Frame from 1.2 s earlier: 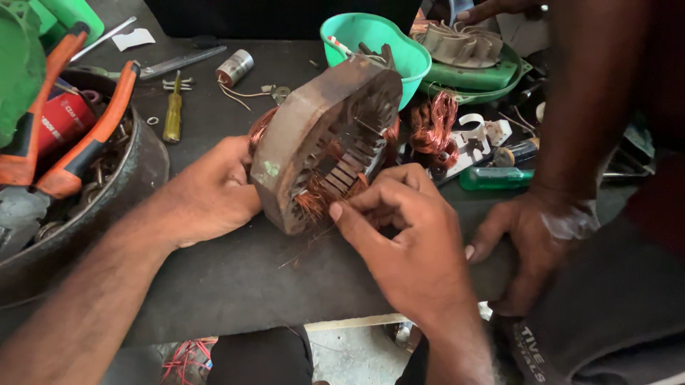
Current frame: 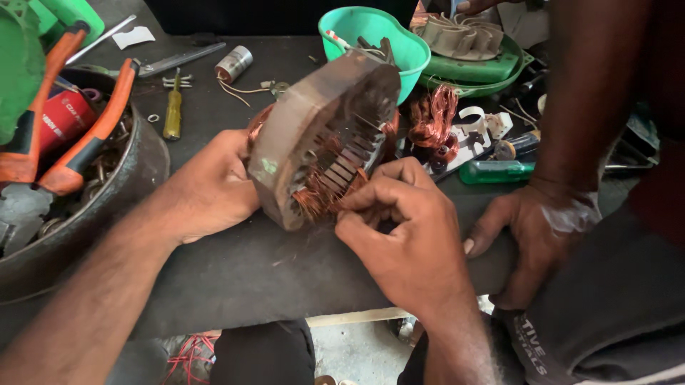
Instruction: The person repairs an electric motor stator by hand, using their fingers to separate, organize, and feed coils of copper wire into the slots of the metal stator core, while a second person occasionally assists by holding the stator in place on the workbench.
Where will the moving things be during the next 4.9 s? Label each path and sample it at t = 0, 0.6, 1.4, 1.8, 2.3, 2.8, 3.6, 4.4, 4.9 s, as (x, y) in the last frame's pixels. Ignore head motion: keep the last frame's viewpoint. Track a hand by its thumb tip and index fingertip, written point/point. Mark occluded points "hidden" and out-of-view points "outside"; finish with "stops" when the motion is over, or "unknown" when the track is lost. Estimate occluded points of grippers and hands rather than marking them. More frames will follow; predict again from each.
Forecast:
left hand: (263, 193)/(280, 169) (274, 193)/(285, 179) (279, 183)/(294, 144) (275, 188)/(301, 170) (276, 199)/(314, 183) (281, 197)/(311, 184) (272, 193)/(272, 167) (283, 190)/(267, 156) (272, 190)/(259, 166)
right hand: (343, 219)/(346, 206) (338, 216)/(337, 191) (333, 223)/(335, 162) (334, 196)/(332, 173) (338, 198)/(352, 180) (332, 207)/(339, 192) (342, 210)/(342, 189) (335, 216)/(348, 201) (338, 210)/(345, 201)

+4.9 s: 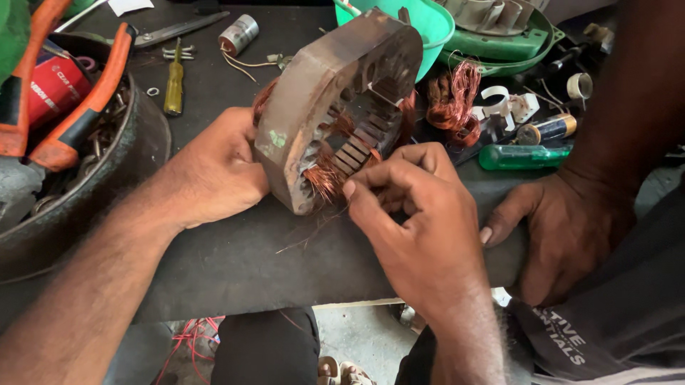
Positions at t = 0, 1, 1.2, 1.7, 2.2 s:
left hand: (278, 173)/(263, 147) (293, 179)/(315, 169) (284, 179)/(315, 167) (302, 173)/(321, 152) (283, 172)/(314, 150)
right hand: (350, 194)/(358, 184) (341, 198)/(342, 174) (344, 193)/(349, 179) (346, 192)/(358, 187) (346, 199)/(345, 163)

